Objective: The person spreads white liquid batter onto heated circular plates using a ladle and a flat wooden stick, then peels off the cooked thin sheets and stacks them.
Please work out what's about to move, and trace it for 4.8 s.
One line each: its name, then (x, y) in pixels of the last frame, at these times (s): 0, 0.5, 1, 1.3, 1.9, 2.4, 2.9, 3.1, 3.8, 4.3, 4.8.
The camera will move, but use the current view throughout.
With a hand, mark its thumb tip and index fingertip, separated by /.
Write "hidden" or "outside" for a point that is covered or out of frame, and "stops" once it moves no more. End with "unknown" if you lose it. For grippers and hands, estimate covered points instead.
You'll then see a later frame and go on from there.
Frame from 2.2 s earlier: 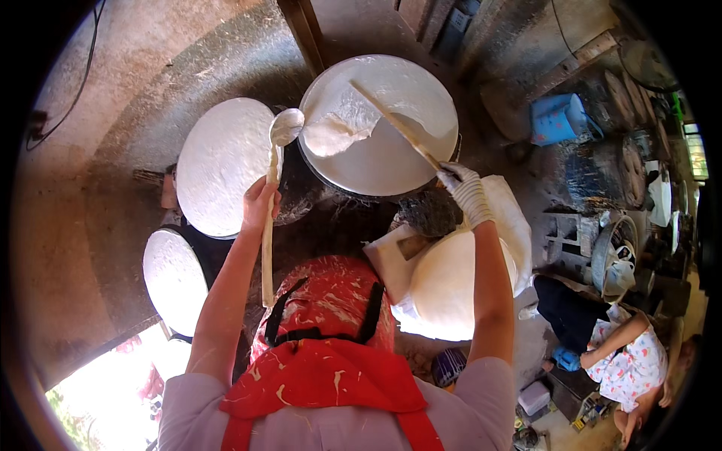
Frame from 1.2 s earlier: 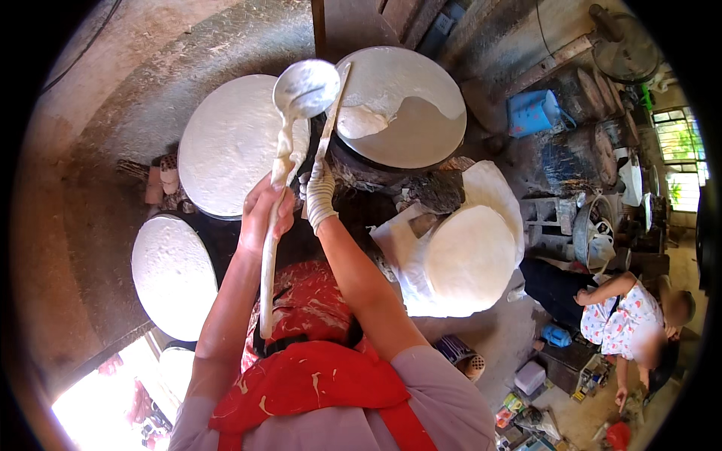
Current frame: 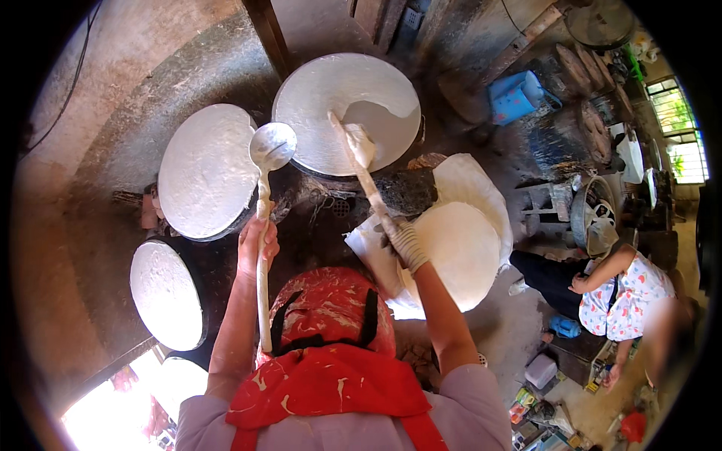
long-handled metal ladle: (264, 209) (287, 208) (297, 204) (295, 206) (301, 206) (294, 208) (297, 200) (297, 203) (285, 203) (285, 171) (300, 151)
flat wooden stick: (364, 178) (408, 162) (418, 145) (420, 149) (392, 173) (407, 103) (413, 128) (411, 136) (419, 148) (383, 126) (409, 166)
left hand: (262, 218)/(272, 207) (283, 222)/(295, 208) (293, 223)/(306, 210) (291, 226)/(305, 215) (295, 226)/(310, 215) (289, 229)/(303, 217) (289, 225)/(306, 213) (289, 226)/(306, 216) (276, 225)/(292, 214) (283, 171)/(296, 168) (309, 143)/(312, 148)
right hand: (383, 218)/(379, 234) (422, 200)/(414, 217) (443, 175)/(440, 191) (443, 175)/(438, 189) (440, 191)/(441, 207) (437, 132)/(439, 137) (421, 160)/(420, 152) (417, 174)/(418, 162) (416, 184)/(418, 174) (414, 162)/(412, 153) (423, 197)/(412, 202)

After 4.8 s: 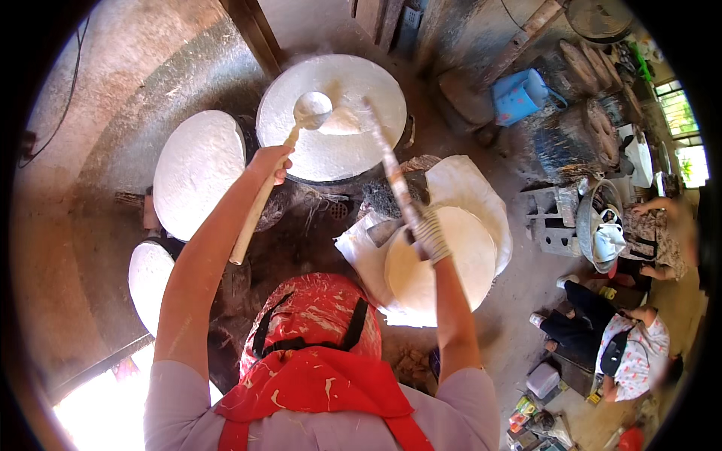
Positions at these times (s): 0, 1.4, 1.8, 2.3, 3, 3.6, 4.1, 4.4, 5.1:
long-handled metal ladle: (281, 156) (197, 145) (174, 149) (144, 215) (209, 279) (187, 298) (199, 316) (195, 313) (219, 326)
flat wooden stick: (391, 169) (308, 165) (327, 171) (291, 176) (246, 204) (276, 233) (225, 248) (270, 186) (254, 197)
left hand: (290, 147)/(294, 152) (193, 130)/(208, 118) (165, 149)/(182, 128) (139, 219)/(147, 190) (204, 282)/(212, 263) (182, 297)/(186, 280) (196, 322)/(202, 307) (193, 321)/(201, 307) (214, 326)/(224, 318)
right hand: (404, 203)/(395, 207) (327, 200)/(316, 184) (353, 210)/(335, 194) (327, 210)/(310, 201) (282, 236)/(273, 223) (318, 279)/(313, 261) (256, 265)/(251, 252) (295, 229)/(296, 215) (288, 242)/(289, 226)

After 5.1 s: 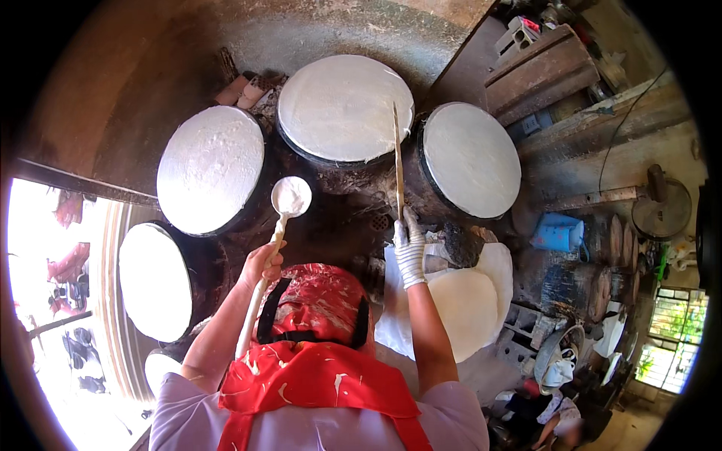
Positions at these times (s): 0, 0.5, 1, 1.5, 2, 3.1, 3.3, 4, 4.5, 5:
long-handled metal ladle: (274, 246) (274, 243) (283, 222) (286, 216) (288, 211) (310, 208) (319, 203) (336, 202) (270, 234) (183, 303)
flat wooden stick: (399, 169) (406, 126) (389, 110) (385, 109) (361, 123) (389, 185) (408, 177) (427, 165) (271, 193) (180, 308)
left hand: (272, 242)/(284, 242) (265, 252)/(283, 247) (274, 238)/(291, 226) unknown
right hand: (401, 224)/(405, 213) (401, 158)/(409, 149) (382, 147)/(386, 138) (384, 142)/(385, 133) (379, 152)/(382, 141) (410, 230)/(412, 216) (414, 226)/(418, 214) (416, 219)/(430, 205) (310, 267)/(323, 228) (209, 232)/(210, 214)

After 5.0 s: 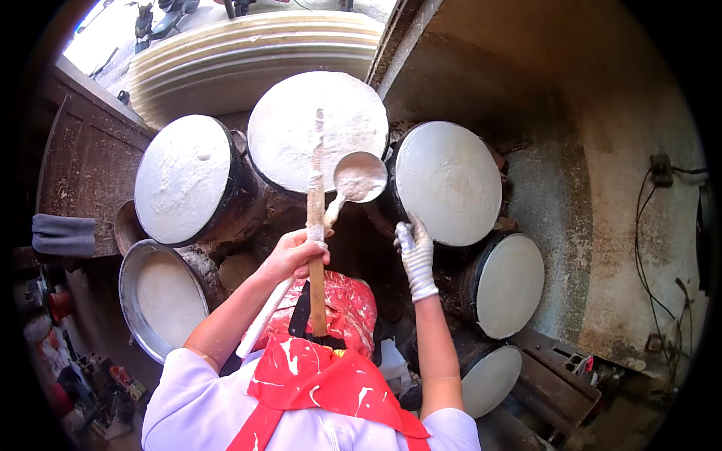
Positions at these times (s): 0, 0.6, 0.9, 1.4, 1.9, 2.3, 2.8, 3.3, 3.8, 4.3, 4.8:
long-handled metal ladle: (325, 223) (248, 239) (213, 240) (271, 258) (355, 297) (357, 299) (329, 286) (302, 277) (301, 274) (286, 279) (217, 317)
flat wooden stick: (316, 220) (242, 251) (204, 253) (258, 264) (338, 304) (338, 308) (316, 291) (291, 274) (288, 272) (273, 277) (277, 277)
thin round cooked sheet: (318, 131) (315, 131) (314, 115) (422, 356) (385, 408) (369, 393) (367, 378) (370, 363) stops
left hand: (322, 247)/(331, 236) (249, 261)/(257, 244) (211, 263)/(222, 244) (259, 276)/(275, 263) (340, 306)/(353, 295) (340, 311)/(351, 300) (317, 299)/(324, 290) (301, 294)/(303, 288) (302, 290)/(304, 287) (289, 296)/(291, 290) (216, 323)/(224, 315)
right hand: (398, 224)/(410, 212) (369, 127)/(375, 127) (383, 136)/(387, 134) (444, 378)/(448, 374) (353, 420)/(366, 417) (351, 378)/(368, 383) (354, 366)/(368, 370) (400, 218)/(397, 220) (395, 209)/(396, 207) (352, 236)/(348, 238) (303, 319)/(305, 304)

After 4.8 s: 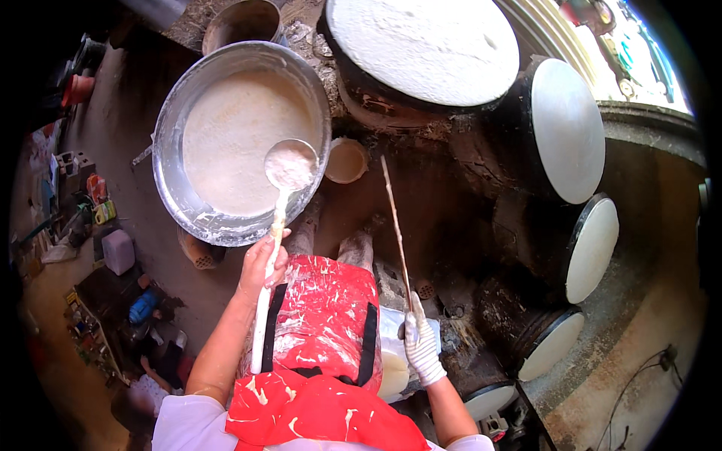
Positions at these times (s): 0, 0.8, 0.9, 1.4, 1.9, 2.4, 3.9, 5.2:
long-handled metal ladle: (276, 231) (239, 223) (243, 220) (246, 186) (275, 203) (153, 223) (502, 199) (607, 150)
flat wooden stick: (398, 235) (380, 216) (370, 194) (347, 232) (304, 214) (234, 203) (575, 286) (567, 218)
left hand: (271, 241)/(288, 235) (232, 233)/(250, 229) (234, 231)/(252, 225) (249, 184)/(253, 190) (277, 189)/(285, 195) (149, 230)/(175, 214) (500, 205)/(505, 206) (591, 148)/(608, 146)
right hand: (402, 313)/(411, 292) (382, 224)/(380, 216) (370, 198)/(368, 197) (373, 302)/(382, 273) (337, 252)/(334, 228) (354, 360)/(346, 336) (500, 357)/(523, 343) (528, 224)/(537, 228)

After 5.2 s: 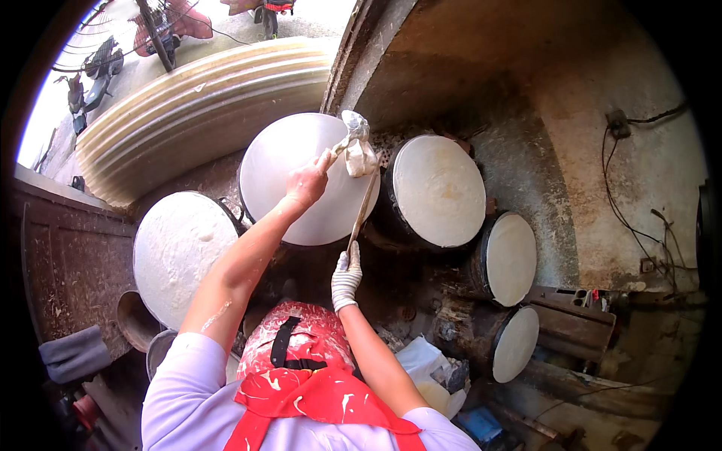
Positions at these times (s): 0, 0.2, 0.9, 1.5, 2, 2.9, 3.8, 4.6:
long-handled metal ladle: (329, 156) (314, 152) (275, 181) (269, 196) (255, 210) (247, 239) (241, 260) (252, 289)
flat wooden stick: (361, 214) (347, 186) (318, 171) (345, 170) (322, 174) (317, 189) (295, 169) (350, 208)
left hand: (320, 173)/(327, 153) (309, 167)/(314, 146) (280, 182)/(272, 163) (275, 197)/(265, 183) (266, 207)/(258, 197) (251, 241)/(250, 235) (245, 263)/(244, 255) (257, 293)/(258, 289)
right hand: (343, 253)/(353, 242) (327, 222)/(338, 212) (315, 212)/(324, 202) (343, 211)/(346, 201) (337, 211)/(335, 203) (352, 206)/(345, 200) (346, 174)/(338, 170) (387, 227)/(383, 217)

